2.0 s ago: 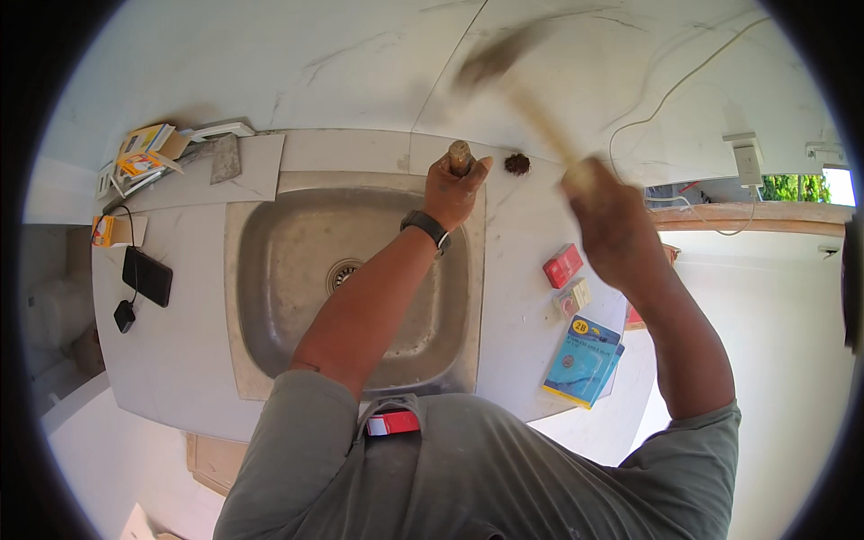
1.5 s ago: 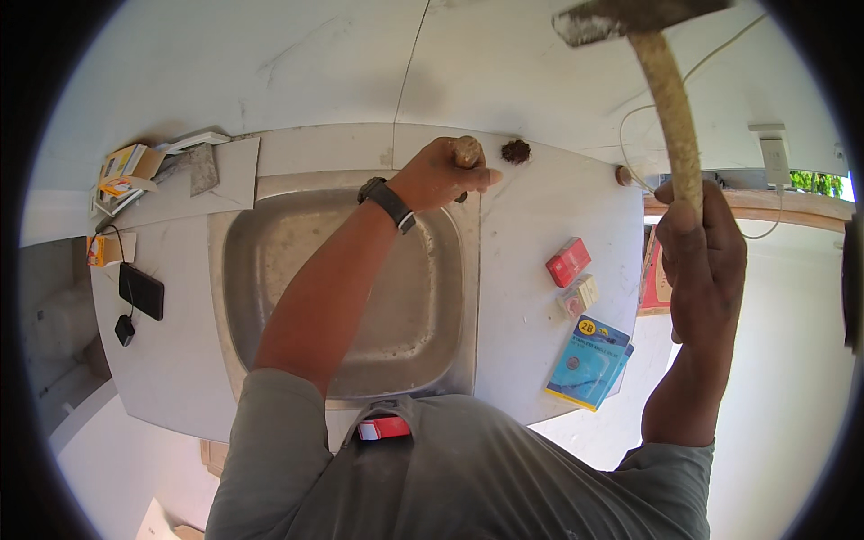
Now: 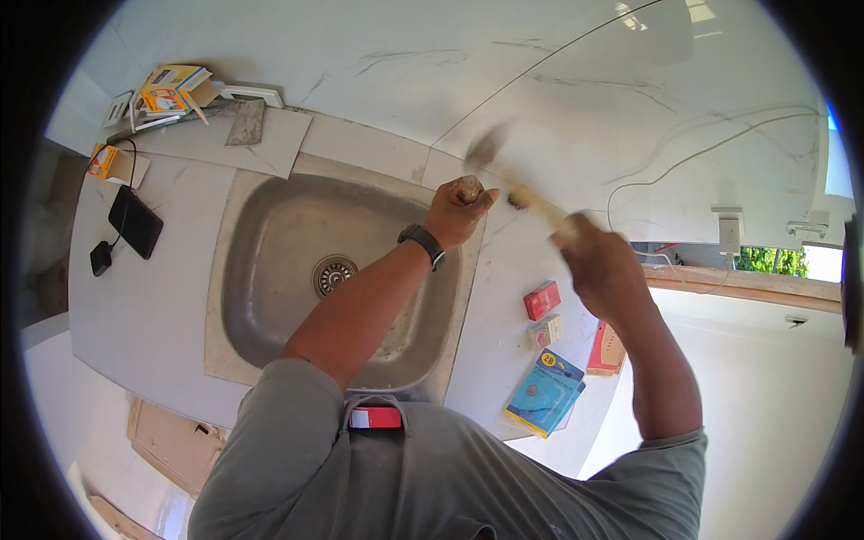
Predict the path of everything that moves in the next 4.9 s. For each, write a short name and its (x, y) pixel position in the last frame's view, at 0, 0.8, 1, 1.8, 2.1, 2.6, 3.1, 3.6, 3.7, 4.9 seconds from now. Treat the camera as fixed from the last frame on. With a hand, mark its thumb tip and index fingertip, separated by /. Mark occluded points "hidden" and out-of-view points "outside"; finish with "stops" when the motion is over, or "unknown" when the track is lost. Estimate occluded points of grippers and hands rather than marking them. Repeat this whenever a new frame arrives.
wooden-handled hammer: (529, 198) (604, 206) (578, 188) (559, 262) (599, 292) (566, 287) (639, 125) (531, 203) (518, 220) (543, 227)
screwdriver with orange and black handle: (467, 193) (479, 199) (487, 206) (493, 228) (465, 184) (452, 186) (454, 188) (463, 191) (465, 198) (478, 193)
left hand: (499, 196)/(482, 210) (504, 202)/(486, 214) (511, 210)/(490, 219) (506, 231)/(490, 232) (500, 195)/(483, 200) (488, 186)/(473, 199) (485, 191)/(472, 201) (495, 196)/(479, 206) (495, 194)/(478, 204) (506, 197)/(485, 206)
right hand: (556, 244)/(573, 228) (588, 228)/(603, 222) (595, 241)/(612, 252) (572, 302)/(579, 310) (594, 318)/(587, 333) (567, 313)/(567, 325) (590, 176)/(595, 179) (546, 226)/(570, 224) (550, 238)/(576, 237) (553, 254)/(576, 256)

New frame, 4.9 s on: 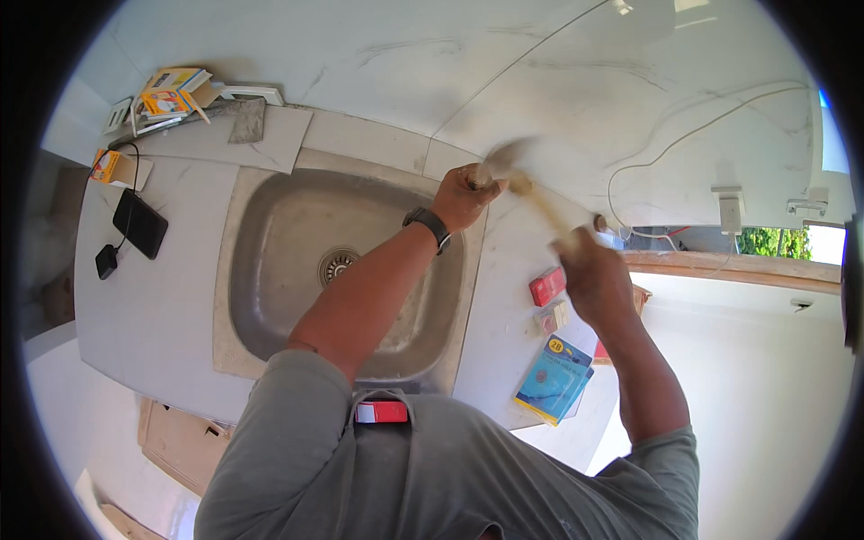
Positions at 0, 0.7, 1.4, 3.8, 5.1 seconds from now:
wooden-handled hammer: (544, 209) (754, 175) (581, 185) (534, 304) (523, 320)
screwdriver with orange and black handle: (479, 181) (480, 181) (479, 181) (480, 178) (455, 161)
left hand: (507, 183)/(486, 194) (506, 186)/(485, 195) (507, 192)/(485, 200) (509, 195)/(492, 190) (490, 172)/(477, 169)
right hand: (555, 235)/(578, 236) (667, 218)/(661, 212) (610, 232)/(624, 233) (522, 329)/(525, 343) (511, 340)/(510, 355)

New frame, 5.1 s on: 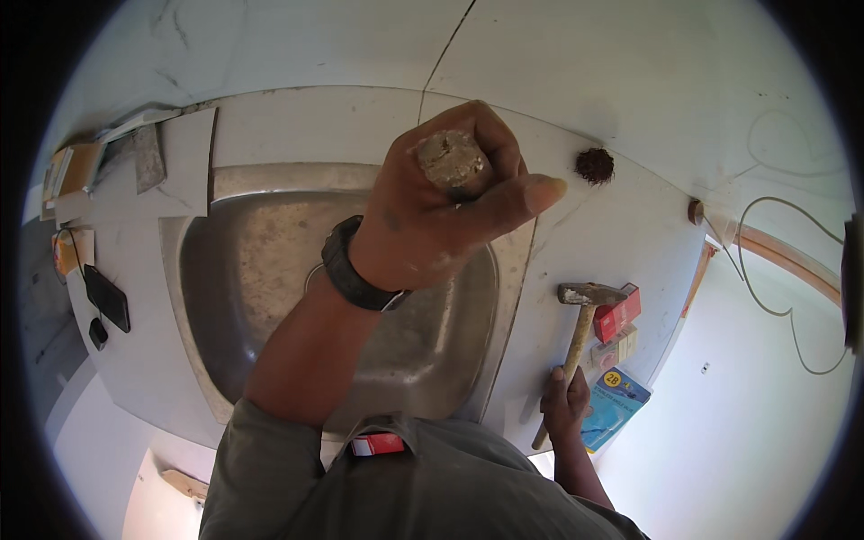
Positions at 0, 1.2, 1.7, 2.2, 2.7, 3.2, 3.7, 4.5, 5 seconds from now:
wooden-handled hammer: (578, 340) (708, 305) (615, 204) (605, 173) (678, 219) (703, 186) hidden (710, 232) (598, 318)
screwdriver with orange and black handle: (455, 167) (483, 134) (488, 126) (491, 141) (497, 151) (509, 148) (515, 156) (535, 226) (457, 206)
left hand: (538, 192)/(506, 182) (550, 138)/(514, 157) (557, 132)/(517, 156) (561, 149)/(521, 168) (562, 155)/(522, 176) (568, 162)/(531, 182) (570, 171)/(529, 186) (570, 234)/(535, 232) (530, 231)/(504, 224)
right hand: (557, 369)/(555, 383) (662, 356)/(672, 330) (741, 338)/(755, 297) (713, 306)/(700, 254) (738, 349)/(749, 309) (762, 376)/(769, 348) unknown

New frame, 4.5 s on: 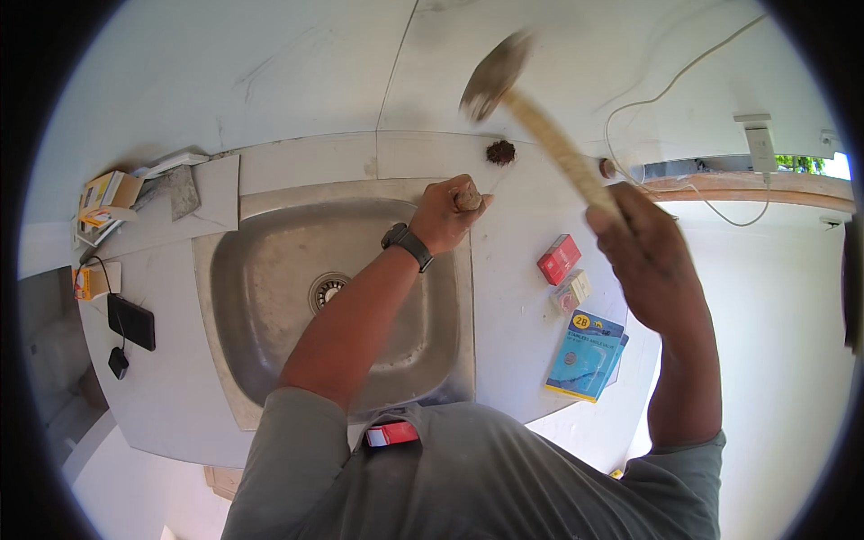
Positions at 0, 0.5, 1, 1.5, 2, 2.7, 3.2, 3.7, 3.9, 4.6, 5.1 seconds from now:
wooden-handled hammer: (556, 146) (545, 268) (528, 281) (528, 281) (518, 277) (524, 279) (526, 278) (528, 277) (550, 226) (614, 74) (561, 156)
screwdriver with orange and black handle: (467, 202) (406, 185) (324, 188) (427, 259) (441, 224) (450, 109) (452, 112) (455, 127) (446, 115) (452, 124) (480, 167)
left hand: (493, 201)/(469, 207) (452, 189)/(436, 189) (351, 196)/(352, 198) (440, 268)/(435, 222) (452, 242)/(429, 224) (493, 109)/(483, 116) (480, 109)/(476, 117) (487, 124)/(466, 135) (479, 115)/(459, 128) (489, 123)/(467, 133) (499, 175)/(482, 175)
right hand: (604, 232)/(610, 237) (538, 293)/(543, 312) (517, 305)/(523, 314) (516, 306)/(522, 309) stops

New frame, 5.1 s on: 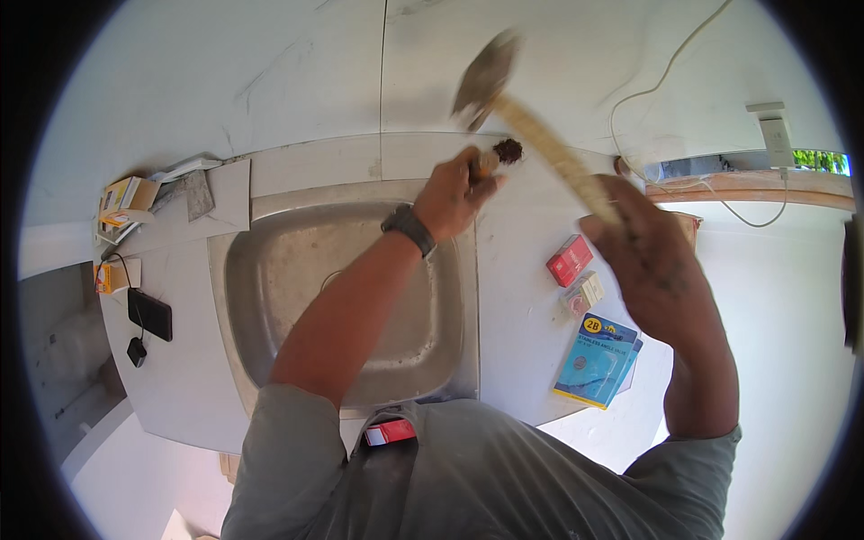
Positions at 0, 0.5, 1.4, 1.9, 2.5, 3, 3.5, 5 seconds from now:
wooden-handled hammer: (553, 151) (558, 267) (546, 282) (567, 170) (466, 83) (489, 86) (514, 176) (529, 297)
screwdriver with orange and black handle: (482, 166) (405, 140) (396, 142) (430, 135) (414, 132) (443, 136) (466, 186) (426, 202)
left hand: (500, 173)/(484, 174) (429, 121)/(425, 132) (437, 134)/(421, 147) (470, 133)/(453, 154) (451, 120)/(437, 146) (484, 137)/(461, 156) (497, 186)/(473, 195) (444, 225)/(443, 202)
right hand: (597, 232)/(597, 207) (556, 293)/(553, 299) (542, 291)/(535, 303) (565, 217)/(578, 201) (509, 123)/(535, 119) (534, 129)/(553, 117) (564, 216)/(567, 193) (529, 305)/(519, 308)

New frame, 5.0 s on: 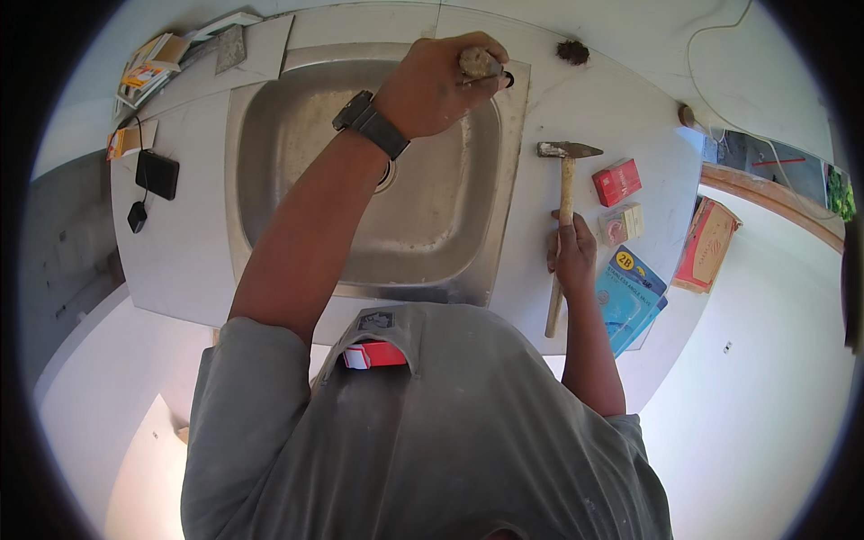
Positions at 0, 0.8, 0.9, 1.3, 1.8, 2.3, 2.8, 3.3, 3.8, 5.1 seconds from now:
wooden-handled hammer: (566, 209) (583, 206) (576, 214) (478, 212) (495, 187) (490, 176) (435, 184) (357, 298) (410, 260) (532, 155)
screwdriver with orange and black handle: (479, 65) (470, 107) (468, 105) (472, 105) (475, 89) (476, 86) (467, 85) (472, 87) (469, 83) (486, 80)
left hand: (495, 91)/(497, 70) (492, 114)/(485, 91) (491, 112)/(485, 91) (498, 112)/(490, 90) (493, 96)/(488, 79) (482, 83)/(482, 73) (494, 91)/(487, 76) (501, 93)/(492, 82) (491, 92)/(484, 77) (503, 93)/(497, 77)
right hand: (565, 217)/(552, 219) (565, 221)/(572, 216) (554, 233)/(566, 224) (495, 263)/(516, 246) (499, 240)/(520, 240) (494, 246)/(517, 242) (480, 272)/(503, 249) (459, 322)/(480, 289) (491, 275)/(507, 257) (530, 221)/(539, 219)

